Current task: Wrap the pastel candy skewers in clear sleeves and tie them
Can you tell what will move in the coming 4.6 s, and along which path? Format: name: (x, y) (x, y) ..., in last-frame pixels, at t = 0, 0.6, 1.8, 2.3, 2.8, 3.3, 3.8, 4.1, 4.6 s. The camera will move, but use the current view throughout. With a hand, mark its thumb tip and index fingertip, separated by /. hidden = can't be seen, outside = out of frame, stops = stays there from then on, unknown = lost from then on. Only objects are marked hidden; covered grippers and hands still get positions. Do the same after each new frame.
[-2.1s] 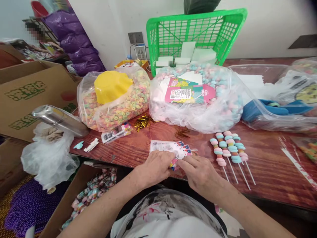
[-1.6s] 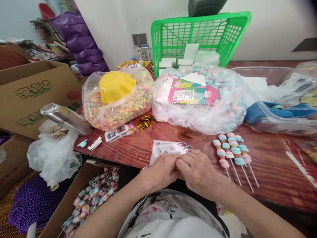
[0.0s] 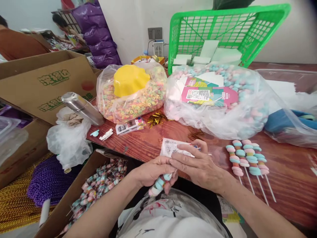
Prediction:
pastel candy skewer in clear sleeve: (161, 182) (153, 182) (148, 170) (140, 165) (163, 164) (166, 174) (169, 173) (174, 171) (164, 194)
gold twist tie: hidden hidden hidden hidden (170, 153) (193, 161) (172, 158) (178, 160) (183, 182)
left hand: (178, 169)/(175, 177) (170, 172)/(165, 179) (157, 155)/(159, 164) (146, 148)/(150, 153) (171, 157)/(172, 162) (180, 160)/(180, 166) (177, 162)/(174, 174) (181, 162)/(176, 175) (185, 197)/(179, 199)
right hand: (184, 168)/(171, 165) (178, 171)/(169, 169) (173, 131)/(171, 133) (163, 132)/(162, 134) (174, 159)/(172, 163) (196, 171)/(192, 171) (182, 166)/(174, 158) (182, 167)/(183, 168) (196, 190)/(182, 195)

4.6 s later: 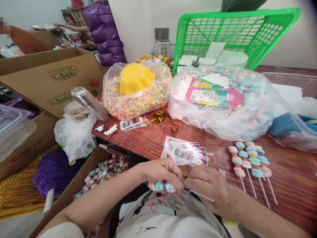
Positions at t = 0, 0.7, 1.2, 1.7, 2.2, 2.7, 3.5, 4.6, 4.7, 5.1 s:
pastel candy skewer in clear sleeve: (166, 187) (113, 200) (140, 160) (152, 176) (159, 182) (164, 180) (169, 176) (179, 188) (178, 191) (167, 194)
gold twist tie: (184, 177) (170, 163) (161, 154) (169, 159) (168, 159) (171, 158) (173, 160) (182, 173) (185, 176) (186, 202)
left hand: (186, 190)/(180, 192) (159, 204)/(156, 196) (163, 162)/(159, 148) (173, 165)/(165, 160) (169, 165)/(165, 163) (173, 164)/(170, 162) (177, 164)/(177, 173) (190, 180)/(185, 191) (191, 184)/(185, 195) (187, 200)/(183, 205)
right hand: (196, 185)/(183, 189) (171, 200)/(160, 197) (164, 159)/(165, 161) (177, 157)/(171, 159) (171, 161)/(167, 164) (179, 161)/(174, 165) (181, 167)/(178, 172) (189, 179)/(189, 185) (193, 181)/(190, 187) (194, 198)/(180, 194)

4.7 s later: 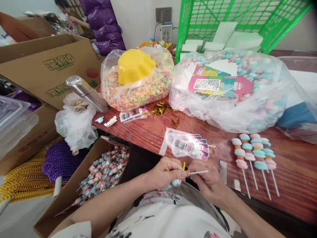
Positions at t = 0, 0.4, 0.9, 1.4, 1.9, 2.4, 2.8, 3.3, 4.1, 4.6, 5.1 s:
pastel candy skewer in clear sleeve: (175, 182) (165, 189) (175, 159) (185, 166) (160, 159) (92, 167) stops
pastel candy skewer: (240, 153) (240, 153) (240, 153) (240, 153) (240, 153) (240, 153) (240, 153) (259, 162) (245, 156) (248, 161) (252, 150)
gold twist tie: (184, 167) (184, 191) (179, 174) (175, 159) (171, 146) hidden hidden hidden hidden hidden hidden
left hand: (190, 175)/(184, 185) (185, 190)/(181, 194) (178, 164)/(175, 159) (179, 129)/(187, 131) (172, 148)/(172, 148) (153, 155)/(155, 157) (187, 149)/(187, 150) (187, 151)/(188, 151) (186, 146)/(187, 149) (180, 146)/(182, 151) (184, 142)/(185, 145)
right hand: (192, 172)/(189, 178) (192, 188)/(178, 185) (186, 164)/(185, 167) (187, 144)/(188, 150) (175, 146)/(173, 150) (213, 162)/(209, 162) (238, 168)/(242, 168) (298, 175)/(283, 173) (264, 159)/(257, 165) (283, 163)/(274, 168) (290, 159)/(284, 157)

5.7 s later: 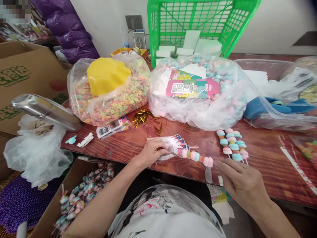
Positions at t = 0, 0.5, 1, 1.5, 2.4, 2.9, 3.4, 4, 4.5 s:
pastel candy skewer: (195, 157) (187, 152) (181, 165) (183, 169) (180, 170) (180, 175) (185, 177) (183, 167) (184, 173)
clear printed sleeve: (167, 151) (168, 151) (171, 164) (173, 172) (175, 172) (169, 184) (170, 185) (172, 169) (173, 177)
left hand: (170, 152)/(169, 153) (172, 153)/(171, 148) (182, 176)/(172, 164) (179, 187)/(184, 172) (173, 177)/(186, 157) (162, 198)/(166, 188) (173, 219)/(170, 194) (168, 171)/(170, 163) (169, 180)/(173, 178)
right hand: (224, 167)/(214, 164) (215, 162)/(205, 158) (214, 173)/(201, 171) (213, 172)/(207, 173) (206, 171)/(196, 174) (210, 166)/(200, 165) (217, 170)/(207, 171) stops

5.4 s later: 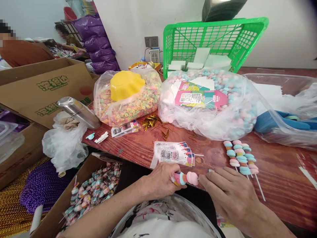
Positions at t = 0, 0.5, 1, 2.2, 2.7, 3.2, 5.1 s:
pastel candy skewer: (182, 178) (182, 180) (182, 179) (184, 174) (179, 174) (180, 179) (169, 175)
clear printed sleeve: (175, 178) (177, 181) (174, 181) (174, 173) (172, 174) (174, 179) (167, 175)
left hand: (186, 187)/(177, 182) (190, 203)/(180, 188) (187, 204)/(175, 187) (183, 200)/(176, 184) (181, 187)/(178, 177) (183, 185)/(176, 179) (175, 190)/(174, 179)
right hand: (211, 183)/(198, 181) (209, 181)/(199, 180) (211, 177)/(201, 177) (216, 186)/(204, 179) (207, 179)/(198, 178) (206, 189)/(194, 184) (196, 173)/(191, 181)

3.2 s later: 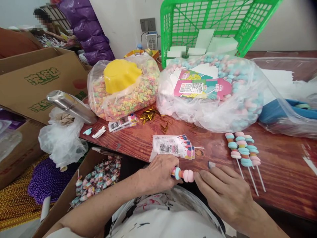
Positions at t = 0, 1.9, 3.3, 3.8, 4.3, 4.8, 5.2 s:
pastel candy skewer: (178, 174) (168, 169) (165, 162) (158, 168) (149, 185) (146, 181) (145, 166)
clear printed sleeve: (172, 173) (165, 169) (165, 162) (158, 168) (149, 185) (146, 181) (145, 166)
left hand: (182, 179)/(174, 173) (173, 184)/(173, 173) (166, 151)/(173, 152) (169, 160)/(163, 170) (170, 179)/(162, 184) (162, 173)/(156, 179) (154, 156)/(150, 167)
right hand: (205, 184)/(193, 179) (195, 167)/(190, 176) (171, 157)/(167, 159) (175, 153)/(173, 156) (173, 166)/(171, 173) (166, 167)/(164, 174) (173, 124)/(170, 127)

